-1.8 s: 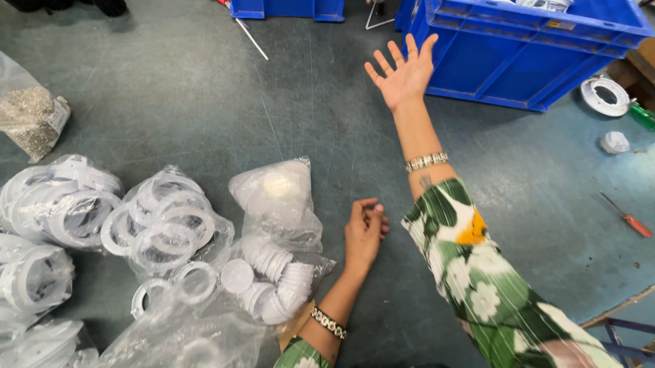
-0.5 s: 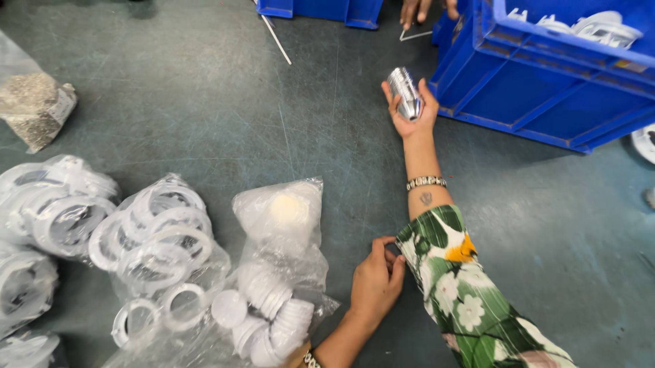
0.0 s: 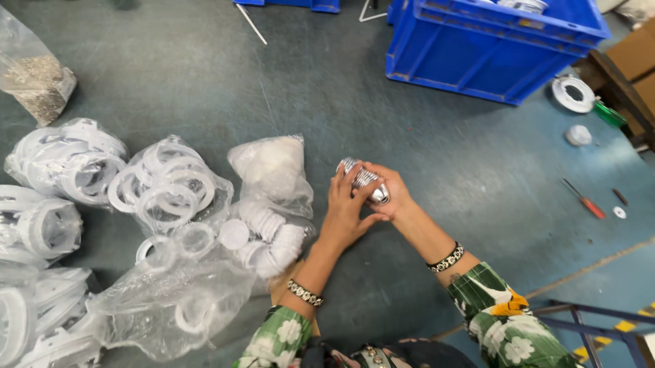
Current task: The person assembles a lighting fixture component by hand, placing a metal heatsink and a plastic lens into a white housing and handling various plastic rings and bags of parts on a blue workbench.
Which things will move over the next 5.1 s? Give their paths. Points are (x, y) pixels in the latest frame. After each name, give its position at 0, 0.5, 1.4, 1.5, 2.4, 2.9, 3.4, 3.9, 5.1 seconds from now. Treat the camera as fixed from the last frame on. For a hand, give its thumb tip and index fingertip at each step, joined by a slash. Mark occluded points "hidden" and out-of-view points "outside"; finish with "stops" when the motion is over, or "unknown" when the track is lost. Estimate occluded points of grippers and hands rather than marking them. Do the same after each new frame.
stack of shiny metal reflector cones: (364, 180) (350, 197) (349, 210) stops
left hand: (386, 217)/(377, 181) (354, 198)/(346, 174) outside outside (420, 356)/(435, 358) outside/(352, 350) (355, 257)/(360, 241) (315, 236)/(316, 226) (314, 236)/(316, 226)
right hand: (370, 164)/(358, 168) (368, 179)/(344, 192) (417, 234)/(400, 233) (408, 240)/(391, 239) (375, 272)/(365, 269) (376, 270)/(368, 265) (370, 277)/(365, 268) (370, 285)/(366, 277) (370, 282)/(366, 273)

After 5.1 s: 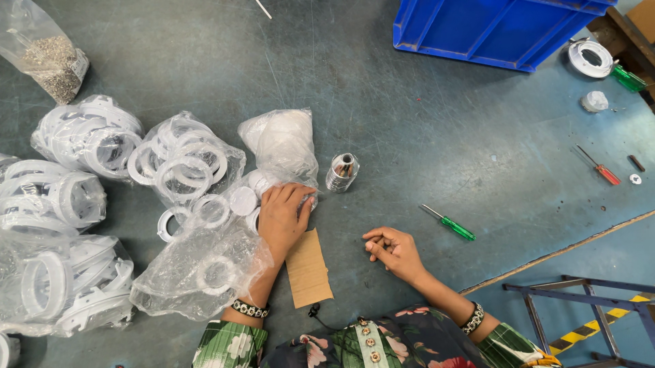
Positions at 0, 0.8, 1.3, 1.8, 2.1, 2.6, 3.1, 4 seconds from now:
right hand: (369, 245)/(365, 238) (368, 246)/(365, 239) (368, 246)/(365, 239) (367, 246)/(364, 240) (367, 247)/(364, 240) (366, 246)/(363, 240) (372, 247)/(369, 240) (383, 223)/(375, 222)

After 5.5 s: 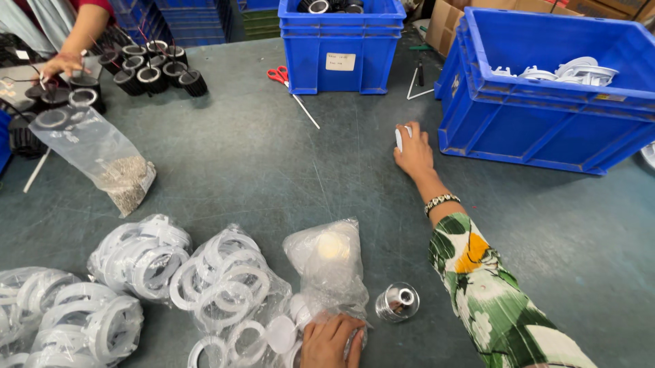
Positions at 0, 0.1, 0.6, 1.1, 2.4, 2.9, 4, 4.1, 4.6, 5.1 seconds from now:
stack of white plastic cones: (402, 138) (404, 147) (499, 237) outside outside outside outside outside outside outside
left hand: (358, 335)/(359, 324) (359, 334)/(359, 323) (375, 338)/(375, 331) (377, 322)/(374, 308) outside outside outside outside outside outside
right hand: (396, 152)/(398, 127) (399, 158)/(400, 135) (518, 223)/(489, 206) (508, 347)/(494, 308) outside/(438, 362) outside/(436, 366) outside outside outside outside

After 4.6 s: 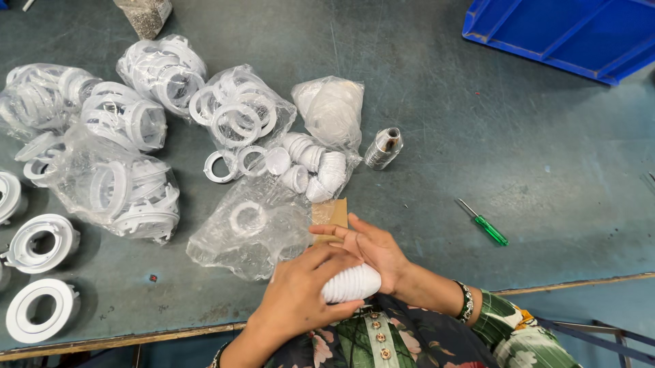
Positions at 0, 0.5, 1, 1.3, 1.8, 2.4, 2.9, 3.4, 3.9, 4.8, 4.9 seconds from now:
stack of shiny metal reflector cones: (383, 149) (383, 149) (383, 149) (383, 149) (383, 149) (383, 149) (383, 149) (381, 147) (382, 143) (438, 22) (440, 8)
stack of white plastic cones: (350, 284) (309, 256) (283, 216) (304, 210) (280, 201) stops
empty clear plastic bag: (251, 233) (251, 233) (281, 261) (295, 251) (264, 239) stops
left hand: (356, 305)/(356, 259) (326, 273)/(317, 230) (295, 228)/(285, 195) (313, 227)/(308, 195) (322, 158)/(329, 141) (330, 159)/(331, 149) (347, 176)/(349, 164) (343, 195)/(345, 186) (341, 197)/(343, 190) (344, 205)/(344, 197) (345, 202)/(343, 195)
right hand: (352, 211)/(309, 231) (330, 182)/(300, 186) (314, 278)/(302, 264) (327, 290)/(315, 272) (392, 223)/(394, 228) (382, 188)/(406, 141) (371, 175)/(404, 115) (372, 168)/(388, 139) (369, 165)/(389, 141) (417, 59)/(446, 42) (419, 48)/(450, 30)

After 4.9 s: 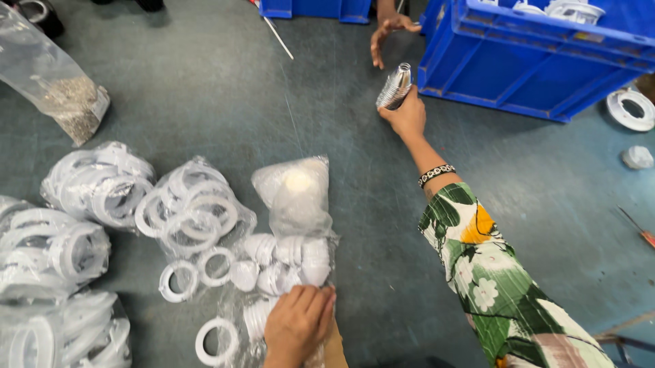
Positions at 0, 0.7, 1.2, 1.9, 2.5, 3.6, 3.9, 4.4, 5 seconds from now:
stack of shiny metal reflector cones: (394, 88) (397, 59) (397, 59) hidden hidden hidden hidden hidden hidden
bag of translucent lenses: (295, 193) (295, 193) (297, 186) (382, 206) (381, 212) (387, 222) (377, 213) (378, 245) (375, 262)
clear round lens with film: hidden hidden hidden hidden hidden (420, 238) (403, 245) (402, 269) (371, 298)
bag of white plastic cones: (283, 262) (283, 262) (283, 262) (287, 255) (267, 258) stops
left hand: (333, 297)/(330, 289) (334, 290)/(330, 281) (338, 293)/(335, 288) (332, 286)/(331, 277) (333, 291)/(330, 277) (373, 266)/(370, 240) (365, 278)/(367, 265) (380, 321)/(379, 313) (360, 312)/(362, 295)
right hand: (380, 109)/(405, 90) (388, 102)/(407, 90) (326, 211)/(317, 198) (371, 239)/(383, 200) (388, 239)/(392, 233) (434, 238)/(424, 232) (418, 240)/(411, 236) (411, 255)/(404, 249) (389, 282)/(380, 275)

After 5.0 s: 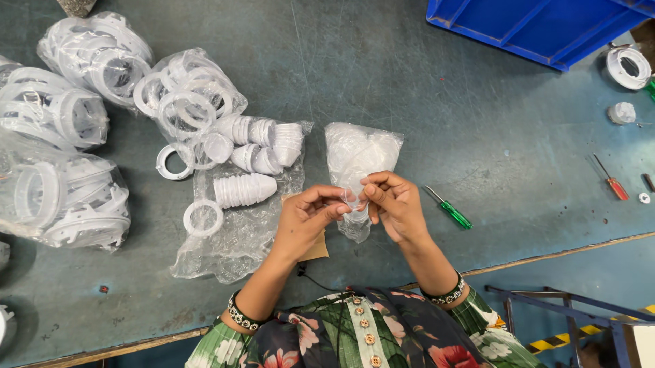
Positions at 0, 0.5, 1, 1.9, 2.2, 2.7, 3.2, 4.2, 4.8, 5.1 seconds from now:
clear round lens with film: (353, 198) (350, 200) (351, 205) (344, 215) (353, 203) (346, 210) (341, 203) (339, 220) stops
left hand: (341, 207)/(345, 194) (335, 206)/(340, 200) (333, 206)/(338, 203) (333, 207)/(333, 206) (326, 210)/(319, 206) (338, 220)/(331, 214) (316, 206)/(312, 207) (325, 224)/(320, 219) (324, 223)/(318, 218) (317, 220)/(311, 218)
right hand: (371, 187)/(364, 182) (367, 189)/(361, 185) (366, 191)/(360, 186) (360, 203)/(352, 201) (366, 203)/(366, 182) (358, 204)/(353, 202) (367, 194)/(360, 197) (354, 205)/(345, 203) (351, 209)/(341, 208) (351, 208)/(343, 210)

